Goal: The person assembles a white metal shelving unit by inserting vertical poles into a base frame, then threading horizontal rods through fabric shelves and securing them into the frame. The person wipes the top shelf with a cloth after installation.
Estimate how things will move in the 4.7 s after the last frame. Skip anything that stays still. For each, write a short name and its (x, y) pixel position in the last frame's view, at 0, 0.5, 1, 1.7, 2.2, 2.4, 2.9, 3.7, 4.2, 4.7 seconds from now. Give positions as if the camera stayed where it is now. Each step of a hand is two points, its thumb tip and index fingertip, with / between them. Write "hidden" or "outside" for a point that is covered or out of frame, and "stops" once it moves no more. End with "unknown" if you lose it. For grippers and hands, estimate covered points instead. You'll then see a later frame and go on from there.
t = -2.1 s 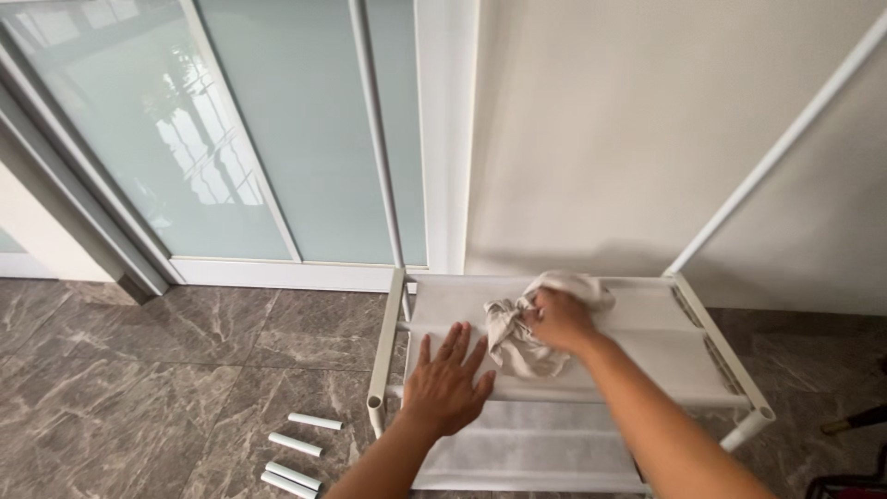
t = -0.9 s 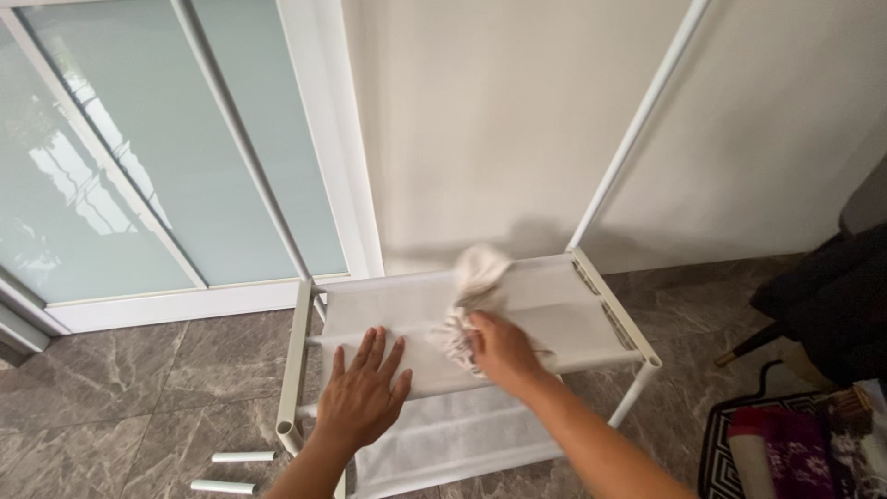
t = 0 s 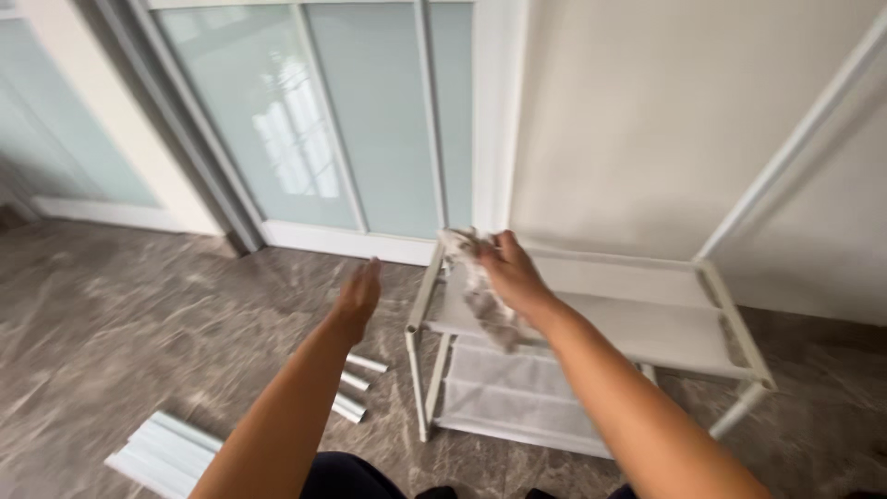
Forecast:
crumpled off-white cloth: (482, 291) (347, 378) (382, 431) stops
long white metal pole: hidden (245, 454) (245, 454) (245, 454) (245, 454) (245, 453) (189, 357) (272, 148) (407, 149) (395, 163)
left hand: (379, 262)/(371, 266) (334, 344)/(336, 343) (364, 348)/(364, 345) (307, 367)/(313, 374) (261, 487)/(270, 492) (265, 488)/(275, 494) (263, 434)/(266, 435) outside/(193, 19) (406, 297)/(416, 288) (426, 324)/(427, 318)
right hand: (477, 245)/(481, 250) (394, 266)/(403, 263) (373, 303)/(383, 282) (332, 355)/(331, 351) (310, 482)/(311, 485) (324, 488)/(323, 489) (293, 448)/(302, 434) (419, 311)/(424, 302) (415, 282)/(418, 276) (414, 289)/(418, 280)

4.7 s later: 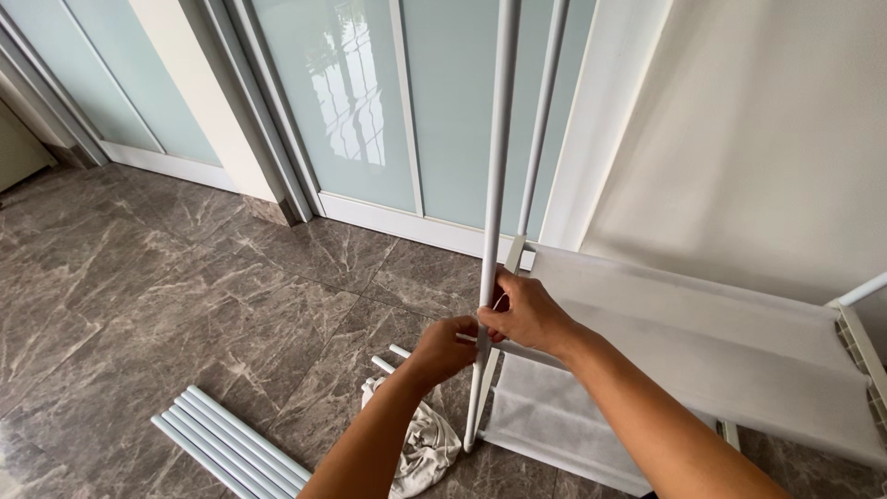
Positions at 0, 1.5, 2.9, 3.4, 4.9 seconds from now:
long white metal pole: (498, 166) (553, 107) stops
long white metal pole: (265, 444) (265, 444) (332, 165) outside outside
left hand: (487, 349)/(488, 342) (282, 467)/(287, 465) (389, 217)/(402, 241) outside (880, 455)/outside
right hand: (482, 312)/(486, 300) (335, 473)/(339, 472) (463, 409)/(472, 396) outside outside

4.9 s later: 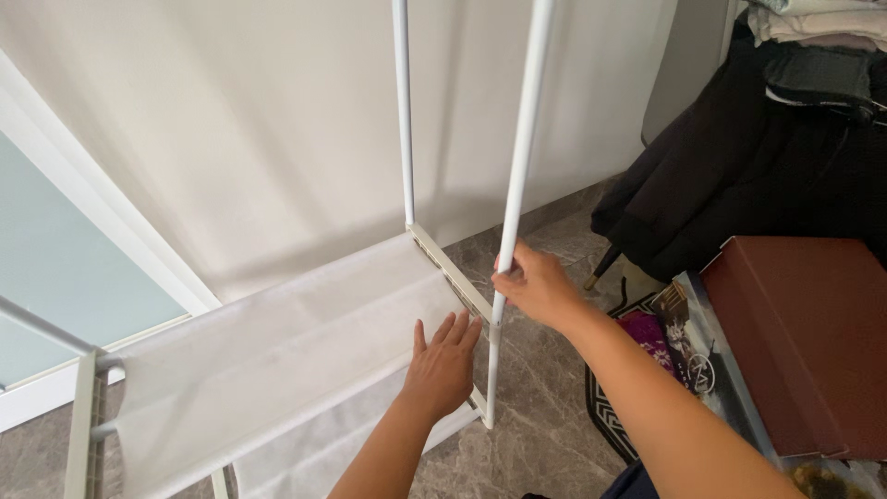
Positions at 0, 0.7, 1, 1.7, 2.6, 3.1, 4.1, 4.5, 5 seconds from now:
long white metal pole: (523, 150) (509, 126) (509, 126) hidden hidden hidden hidden hidden hidden
left hand: (459, 361)/(476, 318) (451, 343)/(456, 308) (379, 356)/(384, 318) outside outside outside outside outside outside
right hand: (494, 277)/(499, 268) (491, 305)/(520, 302) (377, 346)/(373, 322) outside outside outside outside outside outside

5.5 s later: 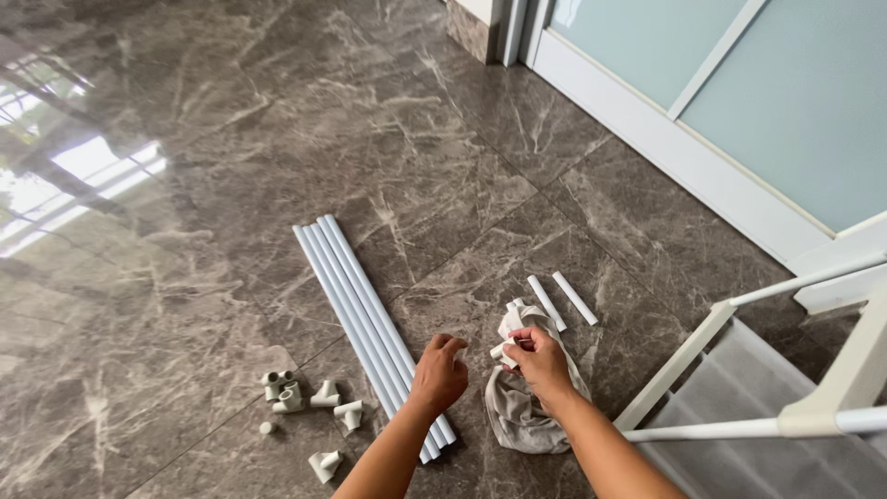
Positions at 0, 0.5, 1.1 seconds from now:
white plastic pipe connector: (506, 352) (476, 358) (407, 396)
left hand: (457, 361)/(465, 342) (434, 379)/(435, 355) (368, 451)/(322, 411)
right hand: (507, 346)/(507, 339) (479, 352)/(478, 344) (406, 393)/(405, 385)

